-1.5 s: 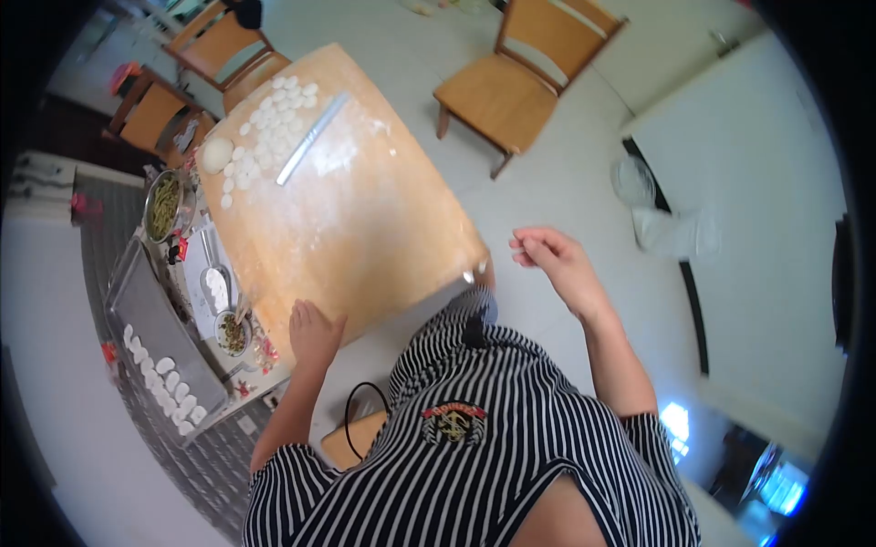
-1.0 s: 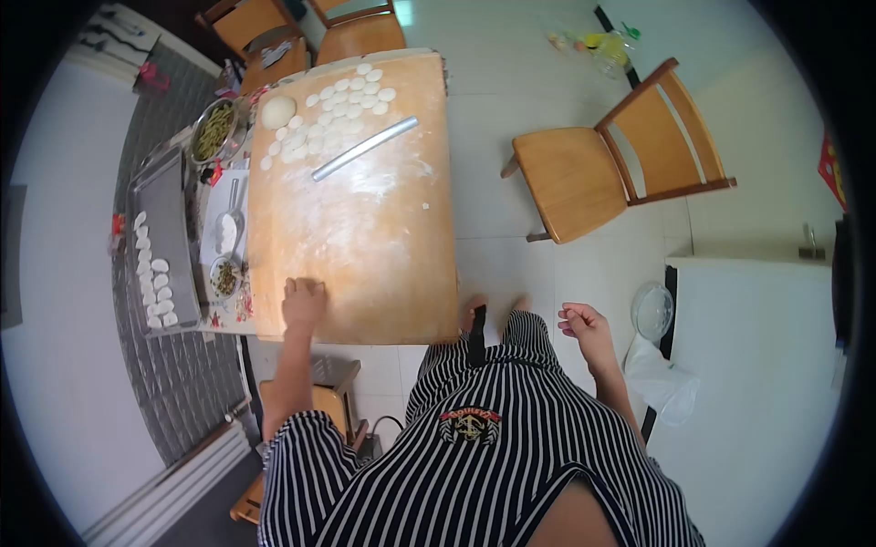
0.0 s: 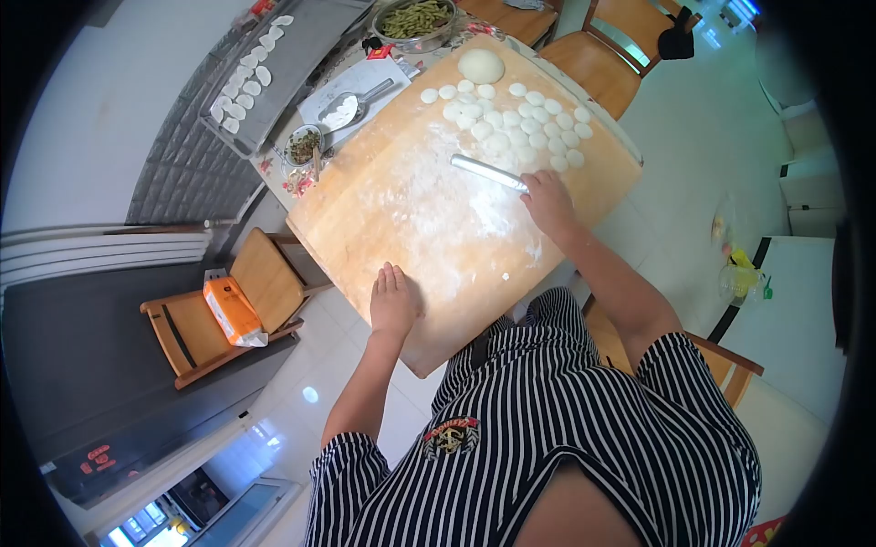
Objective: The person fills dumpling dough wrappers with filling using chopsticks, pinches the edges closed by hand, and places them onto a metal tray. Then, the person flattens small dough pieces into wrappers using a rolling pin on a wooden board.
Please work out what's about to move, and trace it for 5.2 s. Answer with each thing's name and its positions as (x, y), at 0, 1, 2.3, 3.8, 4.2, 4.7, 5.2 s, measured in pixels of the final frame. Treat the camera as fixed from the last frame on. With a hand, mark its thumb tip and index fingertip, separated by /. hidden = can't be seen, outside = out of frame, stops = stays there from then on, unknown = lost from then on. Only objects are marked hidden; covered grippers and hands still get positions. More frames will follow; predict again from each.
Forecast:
metal rolling pin: (501, 175) (533, 235) (524, 235) (524, 242) (527, 251) stops
small white dough piece: hidden (465, 108) (495, 231) (485, 240) (486, 243) (480, 245) (471, 251)
left hand: (417, 311)/(393, 266) (469, 109)/(469, 102) (488, 228)/(482, 224) (474, 239)/(466, 243) (465, 242)/(457, 245) (463, 238)/(455, 240) (458, 250)/(449, 257)
right hand: (526, 197)/(525, 180) (547, 235)/(537, 229) (516, 215)/(519, 186) (508, 239)/(506, 204) (516, 259)/(516, 225) (510, 261)/(506, 227) (504, 258)/(500, 217)

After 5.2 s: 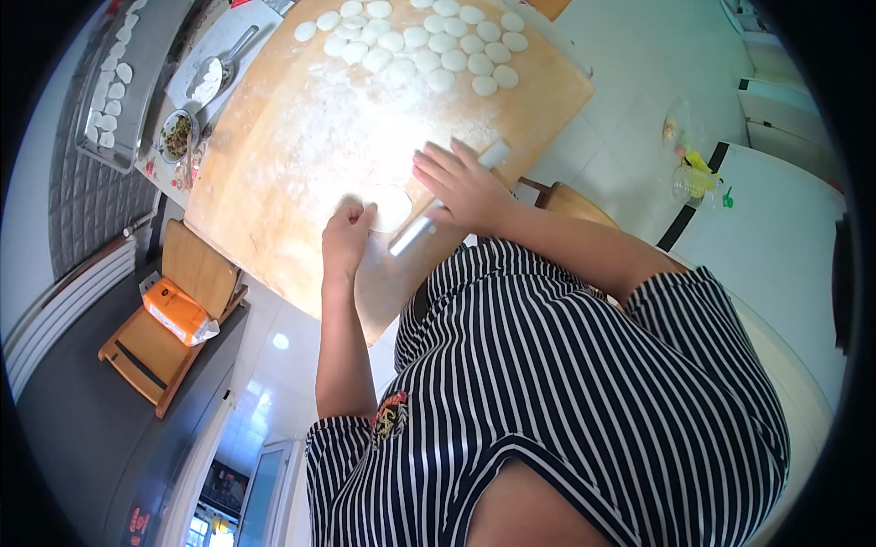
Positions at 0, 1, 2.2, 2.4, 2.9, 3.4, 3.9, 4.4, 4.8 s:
metal rolling pin: (449, 198) (448, 193) (464, 178) (450, 156) (450, 159) (452, 161) stops
small white dough piece: (389, 208) (223, 158) stops
small white dough piece: hidden (370, 52) (437, 182) (430, 183) (430, 190) (424, 186) stops
left hand: (372, 210)/(365, 219) (368, 56)/(366, 45) (429, 187)/(424, 183) (412, 166)/(409, 165) (413, 174)/(405, 171) (417, 174)/(404, 169) (406, 181)/(395, 178) (408, 180)/(394, 181) (409, 185)/(397, 189)
right hand: (429, 213)/(415, 166) (428, 200)/(411, 173) (451, 157)/(440, 123) (409, 123)/(391, 90) (402, 132)/(390, 99) (405, 136)/(395, 104) (418, 146)/(406, 110) (412, 148)/(397, 115) (416, 147)/(399, 115)

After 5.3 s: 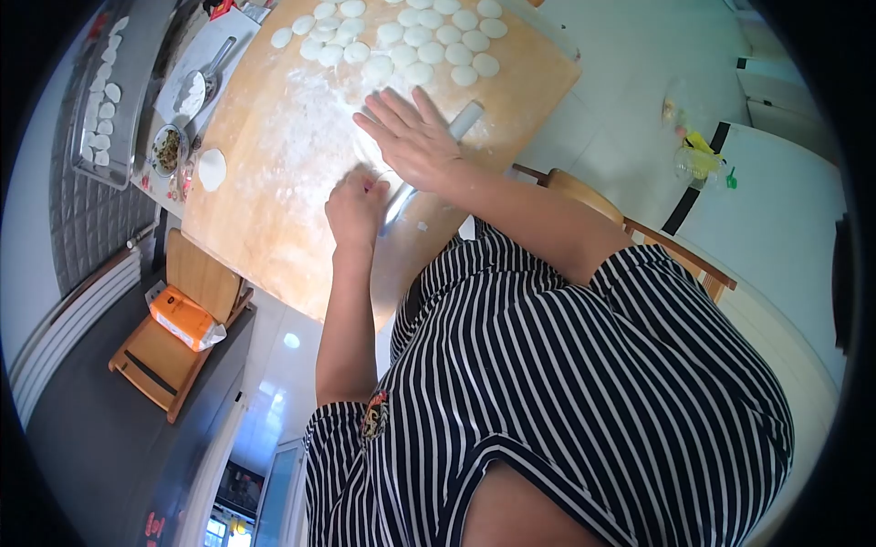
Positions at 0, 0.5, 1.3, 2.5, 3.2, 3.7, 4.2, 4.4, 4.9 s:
metal rolling pin: (430, 165) (431, 170) (432, 177) (461, 178) (445, 157) (450, 169) (449, 175) (443, 164) (444, 173)
small white dough piece: (391, 187) (387, 194) (383, 204) (197, 185) stops
small white dough piece: (378, 70) (378, 70) (378, 70) (378, 71) (410, 174) (415, 186) (413, 186) (406, 183) (403, 190)
left hand: (381, 183)/(368, 187) (374, 192)/(361, 197) (367, 198)/(356, 206) (379, 68)/(364, 57) (410, 173)/(406, 167) (411, 185)/(405, 179) (407, 192)/(400, 195) (396, 179)/(388, 182) (391, 187)/(379, 188)
right hand: (391, 144)/(366, 112) (391, 150)/(366, 121) (392, 163)/(369, 138) (453, 169)/(435, 142) (413, 130)/(390, 100) (429, 144)/(409, 112) (426, 152)/(417, 116) (411, 146)/(399, 111) (420, 154)/(398, 125)

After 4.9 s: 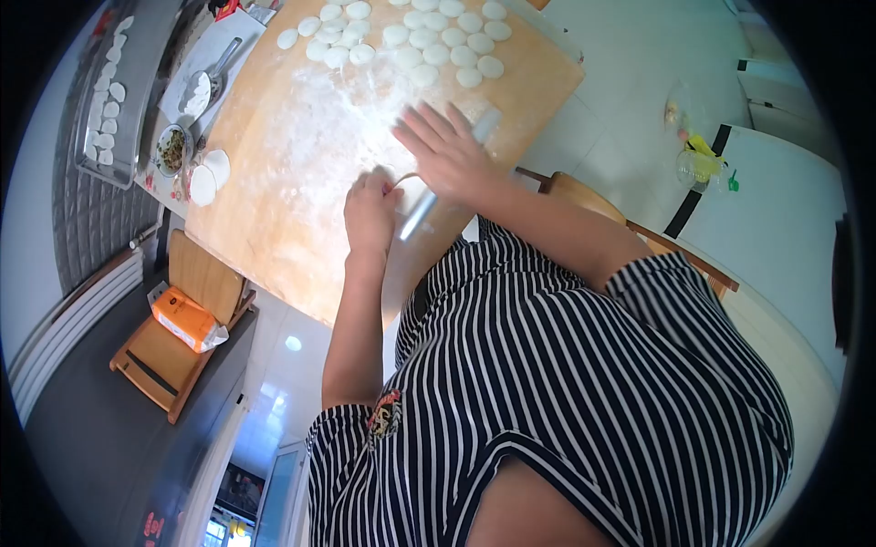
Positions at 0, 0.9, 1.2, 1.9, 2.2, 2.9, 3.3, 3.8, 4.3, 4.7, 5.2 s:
small white dough piece: (408, 191) (398, 192) (401, 196) (397, 205) (392, 202) (388, 211) (217, 196) stops
small white dough piece: (361, 53) (361, 53) (361, 53) (361, 53) (361, 53) (361, 53) (361, 53) (348, 58) (426, 184) (420, 182) (416, 191)
left hand: (396, 189)/(385, 189) (384, 192)/(368, 194) (389, 205)/(382, 208) (380, 194)/(363, 197) (379, 202)/(367, 210) (368, 205)/(361, 208) (256, 166)/(254, 165) (357, 67)/(356, 57) (421, 181)/(413, 178) (410, 173)/(406, 165) (400, 180)/(390, 182)
right hand: (426, 155)/(404, 126) (409, 148)/(385, 117) (417, 156)/(396, 130) (423, 168)/(401, 142) (404, 159)/(379, 136) (413, 184)/(392, 160) (427, 182)/(402, 160) (456, 158)/(441, 132) (450, 150)/(428, 119) (444, 154)/(424, 124) (444, 157)/(425, 128)

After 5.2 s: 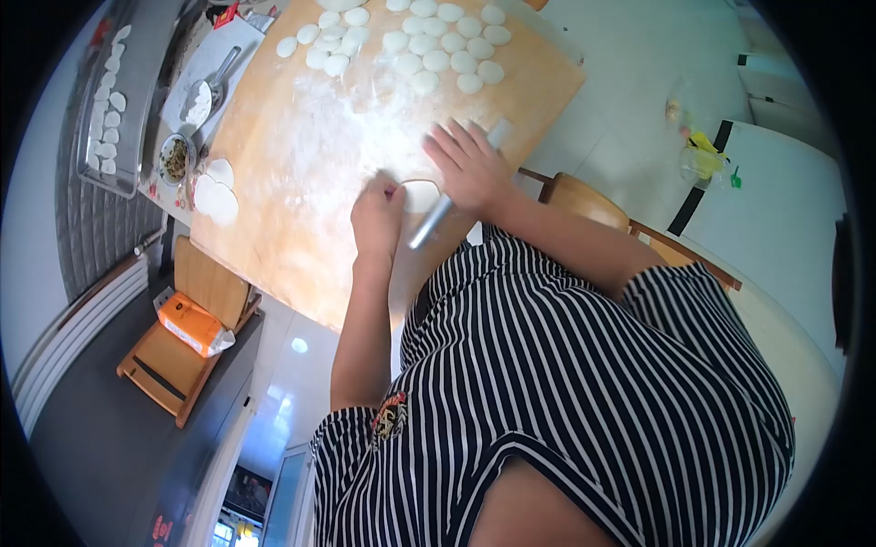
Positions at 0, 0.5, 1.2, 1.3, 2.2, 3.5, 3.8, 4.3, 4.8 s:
metal rolling pin: (460, 185) (463, 188) (440, 179) (436, 170) (431, 178) (445, 188) (448, 193) stops
small white dough piece: (419, 197) (421, 200) (407, 193) (404, 192) (398, 201) (398, 221) (388, 221) (385, 227) (387, 230)
left hand: (403, 187)/(392, 189) (399, 191)/(390, 192) (400, 196)/(393, 202) (396, 190)/(386, 193) (391, 202)/(381, 206) (381, 227)/(377, 232) (371, 220)/(362, 224) (371, 219)/(360, 221) (377, 229)/(368, 230)
right hand: (446, 164)/(427, 136) (449, 175)/(429, 148) (404, 154)/(382, 126) (399, 153)/(374, 124) (395, 160)/(363, 136) (417, 189)/(389, 168) (423, 197)/(401, 172) (425, 208)/(404, 175) (421, 215)/(400, 185)

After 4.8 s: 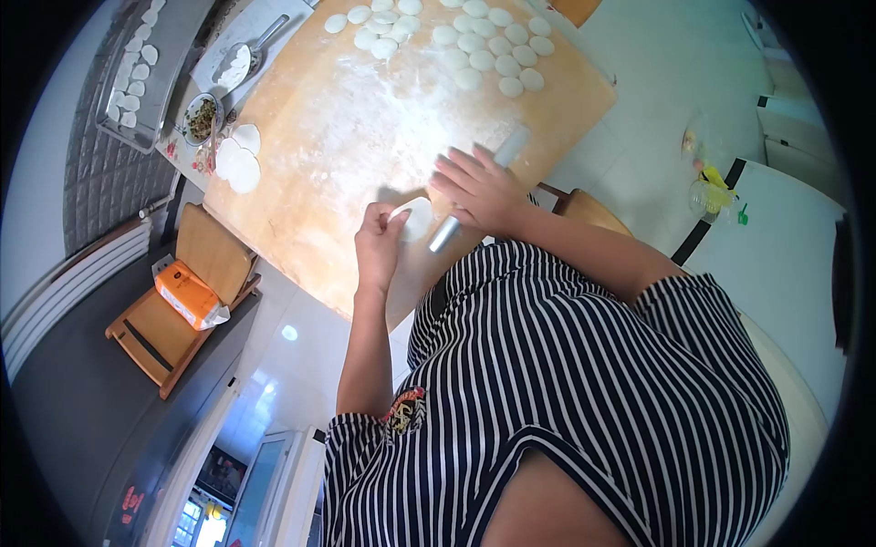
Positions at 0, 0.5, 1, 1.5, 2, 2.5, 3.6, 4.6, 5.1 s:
metal rolling pin: (478, 190) (489, 189) (503, 185) (490, 159) (490, 164) (485, 166) (492, 190) (477, 175) (481, 185)
small white dough piece: (412, 219) (252, 183) stops
small white dough piece: (467, 79) (467, 79) (464, 88) (468, 166) (465, 178) (460, 179) (410, 136) (437, 181) (436, 190)
left hand: (404, 216)/(395, 215) (317, 131)/(314, 126) (464, 95)/(462, 85) (460, 156)/(463, 149) (458, 168)/(451, 164) (454, 171)/(449, 171) (398, 135)/(392, 137) (429, 174)/(412, 175) (416, 190)/(405, 191)
right hand: (452, 206)/(436, 174) (470, 209)/(453, 182) (512, 166)/(502, 144) (471, 130)/(456, 99) (467, 127)/(449, 94) (462, 133)/(440, 101) (489, 160)/(478, 131) (456, 144)/(440, 114) (467, 162)/(448, 132)

